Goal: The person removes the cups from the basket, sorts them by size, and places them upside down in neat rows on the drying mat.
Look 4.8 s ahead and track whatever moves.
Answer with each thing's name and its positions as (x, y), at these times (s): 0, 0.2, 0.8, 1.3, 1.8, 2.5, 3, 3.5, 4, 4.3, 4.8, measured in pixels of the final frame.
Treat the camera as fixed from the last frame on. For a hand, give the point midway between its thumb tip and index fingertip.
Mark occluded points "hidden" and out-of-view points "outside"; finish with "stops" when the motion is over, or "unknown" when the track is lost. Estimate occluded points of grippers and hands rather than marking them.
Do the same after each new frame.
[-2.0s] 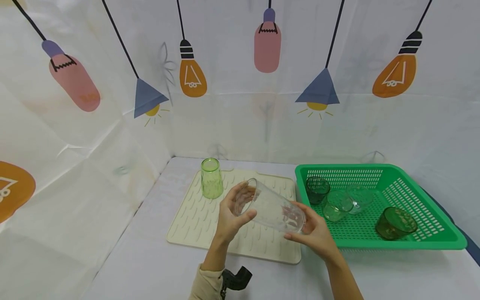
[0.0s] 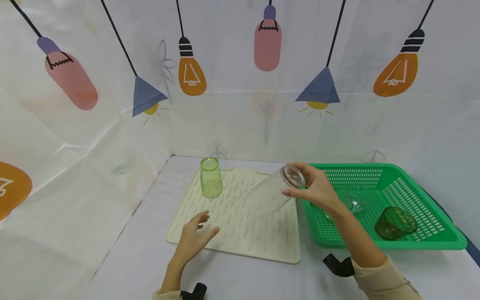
tall clear glass: (274, 191) (275, 187) (268, 180) (262, 176) (252, 174) (244, 175) (238, 177) (235, 178) stops
left hand: (213, 223) (197, 224) (171, 228) (165, 228) stops
right hand: (288, 179) (284, 174) (273, 166) (265, 163) (253, 162) (244, 161) (237, 164) (231, 166) (233, 167) (241, 169) (271, 176)

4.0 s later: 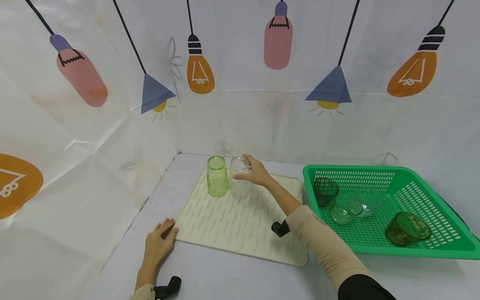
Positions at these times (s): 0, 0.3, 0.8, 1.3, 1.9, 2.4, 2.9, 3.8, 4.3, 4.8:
short amber glass: (407, 229) (407, 229) (407, 229) (407, 229) (407, 229) (406, 228) (405, 228) (406, 220) (406, 216) (389, 212)
left hand: (173, 228) (173, 228) (173, 228) (175, 228) (176, 228) (176, 229) (176, 229) (176, 229) (177, 226) (197, 218)
right hand: (239, 166) (248, 169) (278, 177) (337, 195) (400, 220) (413, 223) (415, 228) (417, 220) (415, 212) (399, 208)

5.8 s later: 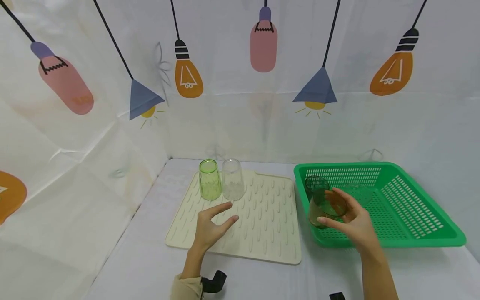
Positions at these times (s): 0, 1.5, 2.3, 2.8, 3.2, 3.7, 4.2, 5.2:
short amber glass: (328, 208) (286, 212) (281, 213) (278, 215) (278, 215) (277, 216) (271, 214) (278, 212)
left hand: (234, 213) (277, 213) (281, 213) (283, 216) (283, 214) (281, 216) (274, 213) (267, 209)
right hand: (330, 205) (287, 212) (282, 213) (279, 216) (278, 216) (276, 218) (283, 216) (287, 215)

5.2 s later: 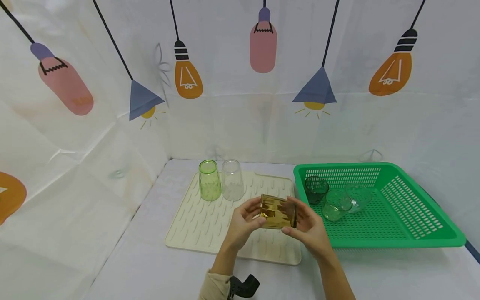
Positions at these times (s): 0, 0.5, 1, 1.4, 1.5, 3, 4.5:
short amber glass: (277, 212) (279, 213) (284, 213) (286, 212) (286, 212) (281, 191) (261, 176)
left hand: (267, 210) (263, 212) (225, 223) (184, 227) (181, 228) (168, 230) (169, 231)
right hand: (287, 215) (288, 216) (295, 217) (298, 215) (297, 215) (289, 189) (262, 172)

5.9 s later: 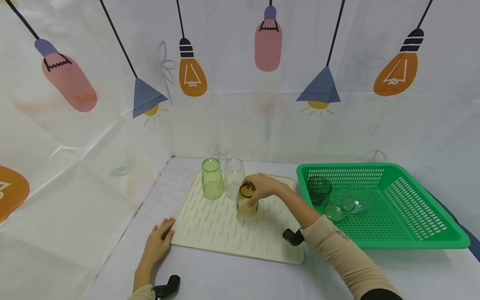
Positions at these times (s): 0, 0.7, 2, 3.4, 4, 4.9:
short amber glass: (247, 200) (222, 201) (201, 204) stops
right hand: (245, 197) (220, 198) (197, 200) (249, 194) (305, 192) (356, 199)

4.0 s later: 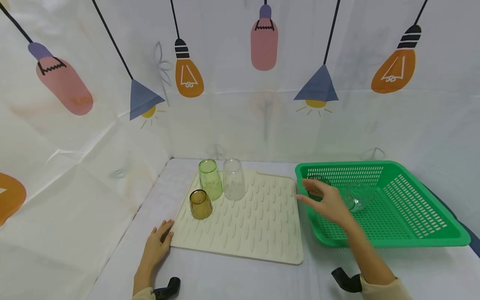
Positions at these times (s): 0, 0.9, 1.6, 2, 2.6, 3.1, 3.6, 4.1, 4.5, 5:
short clear glass: (360, 197) (360, 197) (360, 197) (360, 197) (361, 193) (365, 187) (355, 192) (341, 197) (327, 201) (309, 207)
right hand: (303, 191) (355, 197) (370, 194) (370, 194) (364, 195) (373, 185) (362, 190) (346, 195) (331, 200) (311, 205)

